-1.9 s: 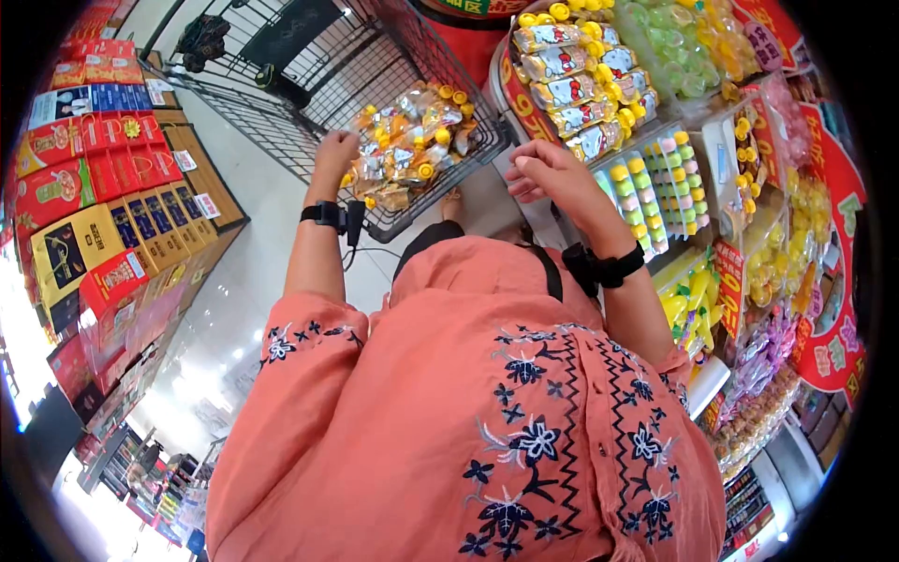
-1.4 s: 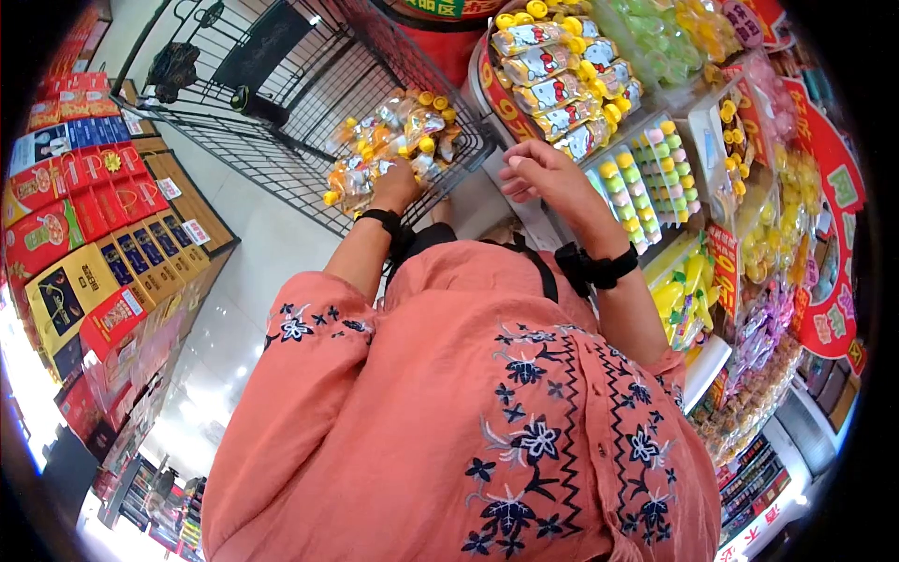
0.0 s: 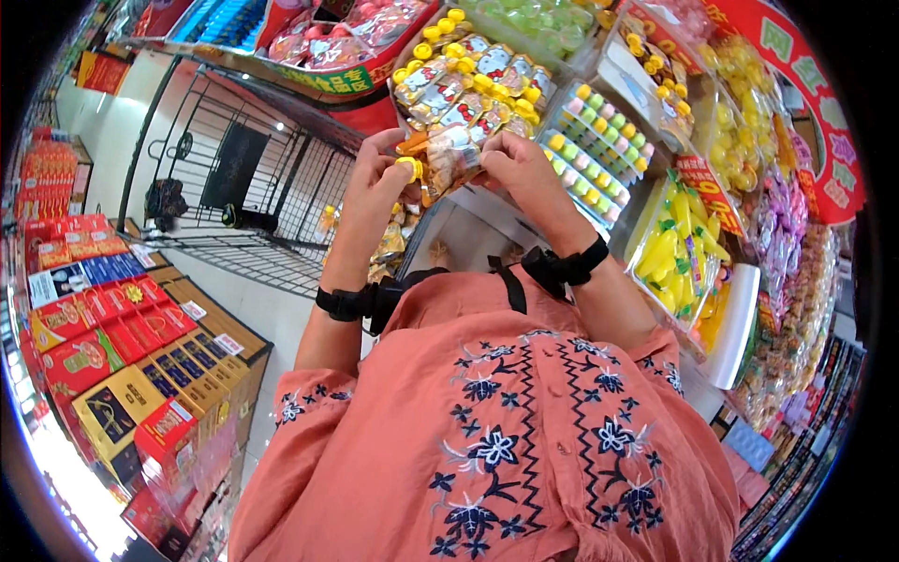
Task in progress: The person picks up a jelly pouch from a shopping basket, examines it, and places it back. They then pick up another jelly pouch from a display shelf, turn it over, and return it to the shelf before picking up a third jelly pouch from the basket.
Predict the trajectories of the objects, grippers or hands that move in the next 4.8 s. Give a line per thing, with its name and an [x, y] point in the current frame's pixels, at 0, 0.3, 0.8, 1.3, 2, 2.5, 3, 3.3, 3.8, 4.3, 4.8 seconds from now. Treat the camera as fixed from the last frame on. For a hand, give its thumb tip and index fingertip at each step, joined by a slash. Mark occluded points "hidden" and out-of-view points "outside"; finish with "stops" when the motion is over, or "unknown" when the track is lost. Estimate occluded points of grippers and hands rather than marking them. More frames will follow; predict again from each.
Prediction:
orange Hello Kitty jelly pouch with yellow cap: [441, 157] [451, 134] [501, 129] [565, 117] [617, 112] [674, 75] [665, 72] [654, 69] [654, 74] [641, 66] [635, 62]
left hand: [405, 167]/[406, 137] [387, 126]/[406, 107] [470, 87]/[477, 102] [536, 78]/[536, 86] [605, 77]/[591, 97] [676, 77]/[657, 66] [661, 63]/[646, 60] [638, 58]/[625, 48] [627, 72]/[638, 59] [635, 65]/[641, 54] [633, 79]/[638, 61]
right hand: [484, 157]/[481, 163] [541, 141]/[531, 144] [508, 158]/[526, 133] [601, 124]/[586, 120] [652, 130]/[627, 122] [682, 96]/[669, 91] [685, 104]/[687, 97] [677, 104]/[680, 99] stops

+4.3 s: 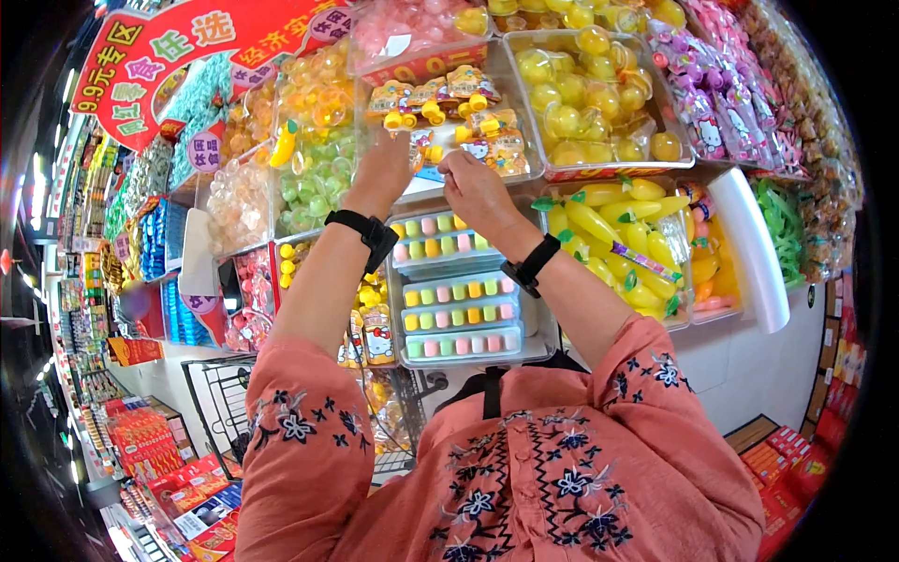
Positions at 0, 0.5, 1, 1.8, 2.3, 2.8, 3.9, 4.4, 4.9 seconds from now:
orange Hello Kitty jelly pouch with yellow cap: hidden hidden hidden hidden hidden hidden [301, 435] [281, 416] [281, 399]
left hand: [402, 159]/[397, 140] [418, 168]/[406, 145] [418, 167]/[407, 147] [286, 388]/[286, 379] [338, 442]/[346, 441] [386, 410]/[386, 417] [290, 450]/[295, 445] [266, 429]/[271, 425] [263, 410]/[269, 407]
right hand: [450, 180]/[447, 171] [450, 179]/[447, 172] [449, 179]/[446, 171] [435, 183]/[431, 178] [355, 398]/[358, 393] [349, 410]/[355, 405] [314, 422]/[323, 416] [302, 411]/[310, 412] [294, 392]/[302, 394]

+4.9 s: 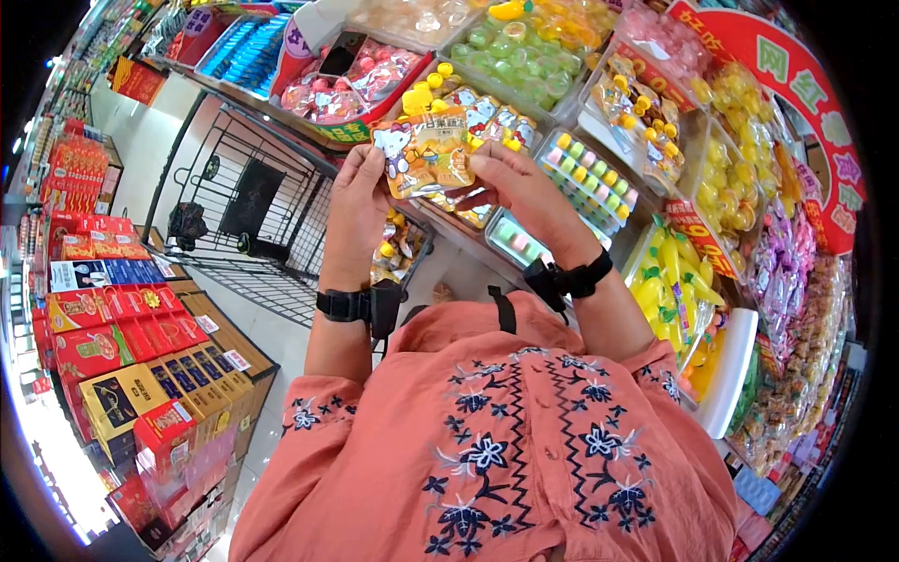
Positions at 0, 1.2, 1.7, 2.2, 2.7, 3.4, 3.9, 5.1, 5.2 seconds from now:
orange Hello Kitty jelly pouch with yellow cap: [427, 155] [557, 156] [563, 178] [562, 172] [565, 171] [577, 165] [587, 152] [654, 155] [653, 155]
left hand: [374, 150]/[385, 154] [509, 169]/[509, 184] [561, 134]/[547, 134] [563, 123]/[550, 138] [540, 126]/[547, 149] [551, 149]/[544, 147] [562, 121]/[609, 155] [637, 119]/[665, 166] [640, 121]/[666, 167]
right hand: [475, 158]/[462, 169] [593, 183]/[597, 196] [590, 198]/[593, 205] [593, 181]/[580, 174] [607, 151]/[586, 151] [619, 154]/[600, 151] [683, 159]/[654, 152] [687, 166]/[676, 169] [684, 166]/[674, 170]

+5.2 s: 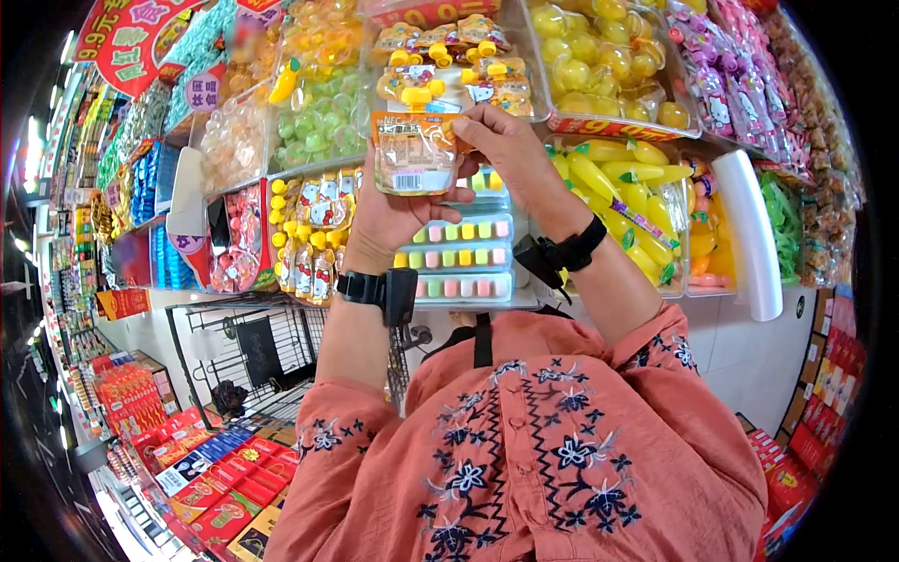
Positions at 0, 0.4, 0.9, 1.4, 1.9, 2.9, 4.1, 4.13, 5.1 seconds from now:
orange Hello Kitty jelly pouch with yellow cap: [416, 150] [399, 109] [441, 85] [444, 92] [450, 99] [457, 99] hidden hidden hidden
left hand: [372, 136]/[450, 138] [367, 103]/[406, 102] [431, 80]/[411, 82] [437, 96]/[414, 96] [439, 105]/[418, 94] [462, 104]/[464, 97] [278, 390]/[281, 387] [284, 389]/[287, 386] [357, 327]/[350, 334]
right hand: [461, 121]/[457, 134] [464, 88]/[450, 92] [463, 73]/[466, 75] [476, 87]/[480, 83] [494, 85]/[493, 79] [490, 82]/[486, 76] [371, 144]/[366, 143] [355, 166]/[349, 164] [335, 319]/[335, 319]

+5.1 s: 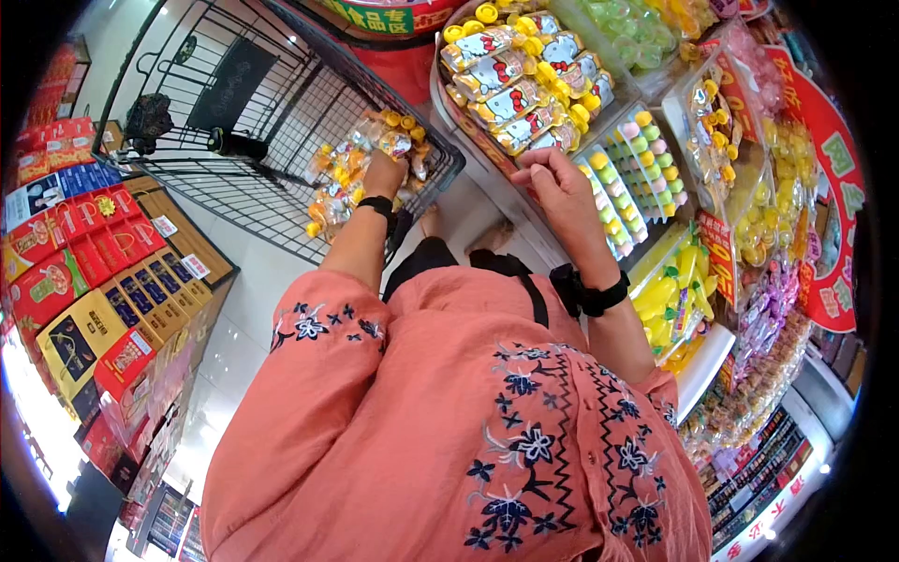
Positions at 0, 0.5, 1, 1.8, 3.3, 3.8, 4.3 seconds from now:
orange Hello Kitty jelly pouch with yellow cap: [389, 143] [392, 164] [446, 146] [533, 118] [697, 191] [750, 173] [722, 145]
left hand: [404, 158]/[379, 156] [352, 139]/[350, 172] [374, 99]/[423, 101] [489, 83]/[508, 92] [689, 158]/[678, 171] [750, 144]/[740, 132] [732, 140]/[732, 131]
right hand: [537, 169]/[522, 164] [451, 160]/[444, 130] [500, 128]/[492, 130] [588, 129]/[584, 116] [725, 203]/[703, 192] [759, 193]/[751, 191] [725, 148]/[718, 146]

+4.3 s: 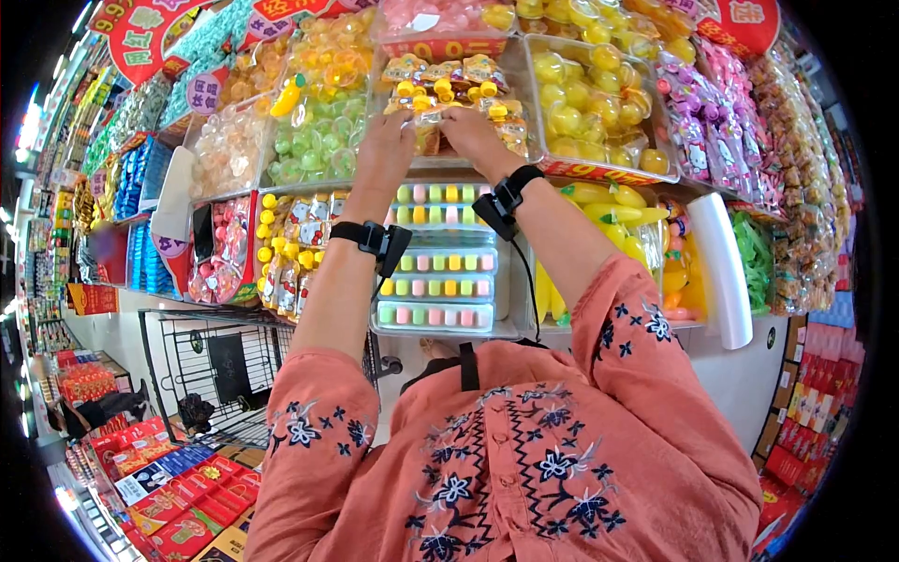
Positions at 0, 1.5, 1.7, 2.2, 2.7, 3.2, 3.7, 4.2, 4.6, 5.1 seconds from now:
orange Hello Kitty jelly pouch with yellow cap: hidden hidden hidden hidden hidden hidden hidden [268, 381] [271, 375] [282, 355]
left hand: [410, 126]/[409, 115] [382, 258]/[385, 256] [343, 322]/[349, 323] [301, 398]/[309, 398] [334, 358]/[332, 356] [339, 334]/[334, 342] [339, 343]/[334, 339] [252, 387]/[252, 383] [252, 380]/[255, 374] [258, 360]/[263, 354]
right hand: [440, 122]/[442, 126] [472, 157]/[457, 156] [396, 298]/[398, 297] [340, 369]/[346, 369] [328, 361]/[335, 361] [338, 353]/[345, 352] [334, 354]/[341, 354] [267, 369]/[278, 369] [269, 359]/[277, 364] [288, 341]/[299, 346]

